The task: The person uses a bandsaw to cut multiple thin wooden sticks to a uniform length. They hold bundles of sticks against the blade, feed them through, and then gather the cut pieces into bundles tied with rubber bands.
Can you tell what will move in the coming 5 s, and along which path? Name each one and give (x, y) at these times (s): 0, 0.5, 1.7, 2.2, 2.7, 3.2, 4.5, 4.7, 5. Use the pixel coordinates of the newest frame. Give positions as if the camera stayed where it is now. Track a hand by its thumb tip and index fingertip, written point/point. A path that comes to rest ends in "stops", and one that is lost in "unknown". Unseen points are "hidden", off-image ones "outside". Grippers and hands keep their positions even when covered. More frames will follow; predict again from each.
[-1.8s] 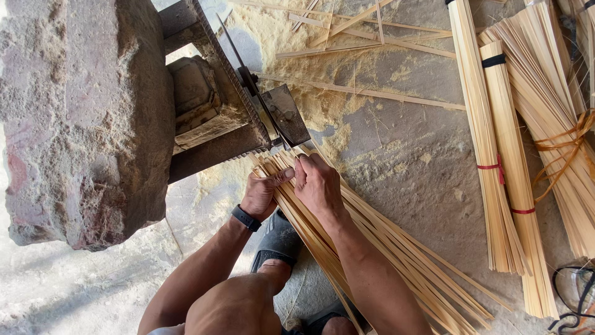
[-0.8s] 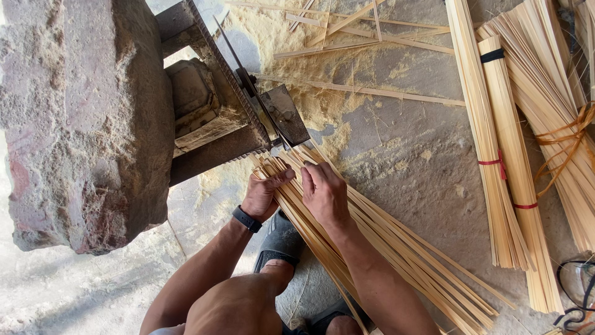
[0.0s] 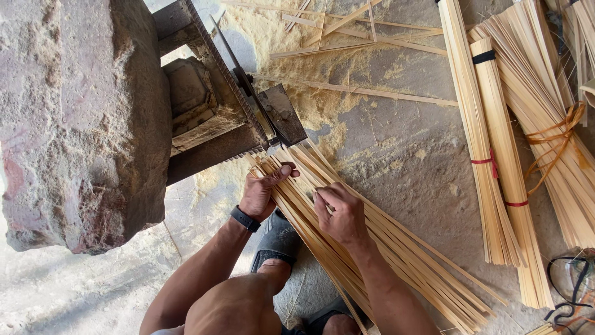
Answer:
right hand: (316, 193)/(316, 188) (300, 167)/(301, 162) (307, 184)/(306, 184) (302, 177)/(304, 174) (307, 182)/(308, 178) (285, 156)/(287, 159) (319, 199)/(319, 193) (319, 199)/(318, 193) (326, 191)/(327, 189)

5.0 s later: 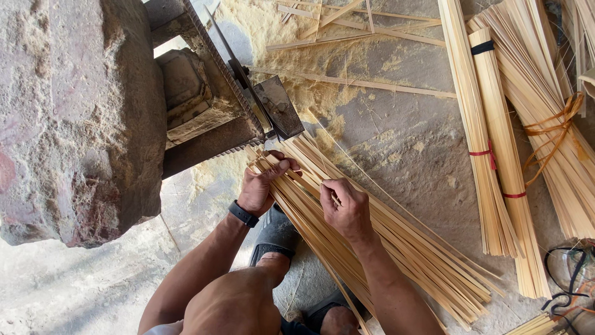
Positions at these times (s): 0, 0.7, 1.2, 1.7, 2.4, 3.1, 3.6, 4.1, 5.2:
right hand: (324, 185)/(325, 183) (305, 166)/(306, 167) (315, 180)/(316, 172) (311, 173)/(310, 167) (314, 182)/(315, 179) (318, 178)/(320, 174) (300, 171)/(302, 159) (316, 179)/(317, 170) (314, 172)/(314, 169)

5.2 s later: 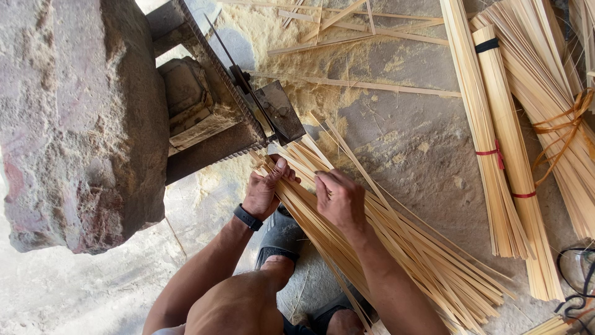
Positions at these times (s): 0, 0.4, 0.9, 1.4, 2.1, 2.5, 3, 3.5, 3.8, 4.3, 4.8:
single thin bamboo strip: (379, 233) (390, 212) (390, 212) (390, 212) (390, 212) (390, 212) (390, 212) hidden hidden hidden hidden
left hand: (282, 163)/(284, 165) (282, 168)/(286, 152) (285, 182)/(288, 162) (284, 170)/(288, 161) (291, 167)/(291, 161) (286, 177)/(286, 159) (290, 168)/(291, 166) (287, 178)/(287, 160) (295, 174)/(293, 168) (286, 168)/(288, 167) (283, 191)/(285, 159)
right hand: (318, 174)/(318, 172) (315, 210)/(315, 206) (320, 200)/(318, 194) (316, 177)/(317, 176) (321, 190)/(321, 188) (294, 163)/(296, 164) (323, 191)/(321, 186) (300, 165)/(301, 164) (321, 200)/(324, 187) (326, 188)/(328, 180) (337, 192)/(335, 175)

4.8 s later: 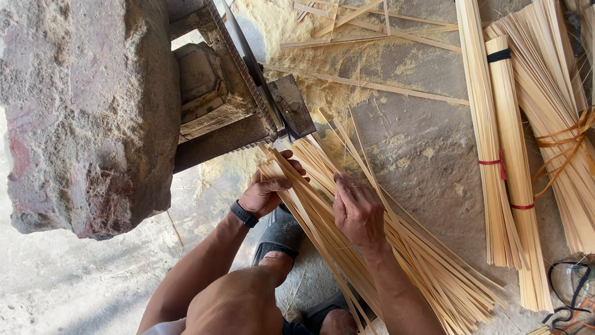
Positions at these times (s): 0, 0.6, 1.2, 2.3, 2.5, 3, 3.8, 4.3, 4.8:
left hand: (286, 187)/(289, 155) (293, 172)/(294, 160) (294, 166)/(295, 163) (297, 167)/(298, 161) (291, 172)/(294, 159) (296, 167)/(294, 164) (300, 166)/(301, 161) (289, 170)/(294, 155) (299, 167)/(297, 160)
right hand: (340, 192)/(339, 175) (298, 153)/(300, 149) (318, 182)/(320, 172) (323, 188)/(322, 180) (313, 168)/(314, 160) (332, 186)/(334, 174) (330, 178)/(330, 174) (308, 163)/(309, 158) (325, 195)/(332, 181)

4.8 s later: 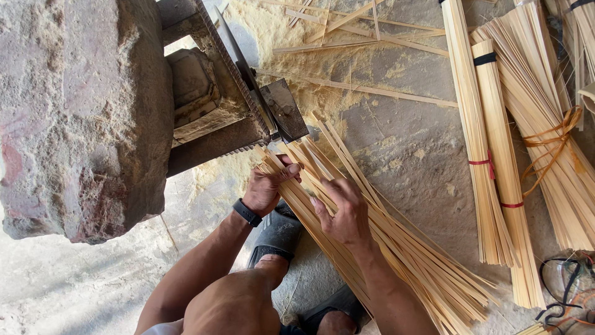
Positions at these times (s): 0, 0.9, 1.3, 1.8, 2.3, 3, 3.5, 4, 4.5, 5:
right hand: (319, 197)/(326, 183) (320, 193)/(319, 186) (320, 188)/(321, 180) (293, 161)/(295, 161) (317, 184)/(316, 180) (321, 192)/(328, 178) (295, 161)/(296, 168) (311, 179)/(313, 170) (294, 164)/(295, 161) (311, 182)/(312, 172)

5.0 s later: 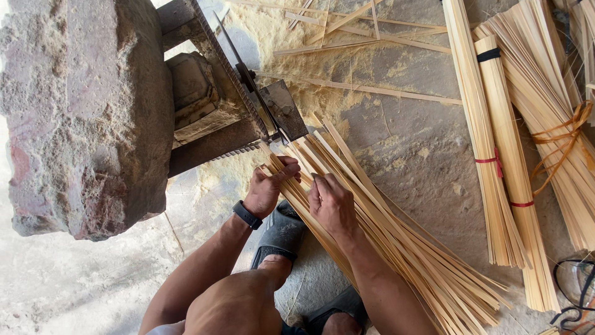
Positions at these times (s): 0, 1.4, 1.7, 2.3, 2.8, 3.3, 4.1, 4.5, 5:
left hand: (292, 169)/(294, 164) (288, 172)/(285, 166) (290, 169)/(288, 168) (292, 189)/(296, 170) (296, 176)/(295, 166) (287, 170)/(289, 166) (288, 175)/(294, 163) (293, 167)/(293, 166) (299, 187)/(305, 181)
right hand: (314, 182)/(314, 172) (307, 173)/(307, 167) (301, 168)/(302, 166) (302, 169)/(304, 158) (316, 195)/(317, 183) (297, 165)/(300, 162) (299, 169)/(302, 160) (323, 191)/(328, 176) (299, 171)/(302, 164)

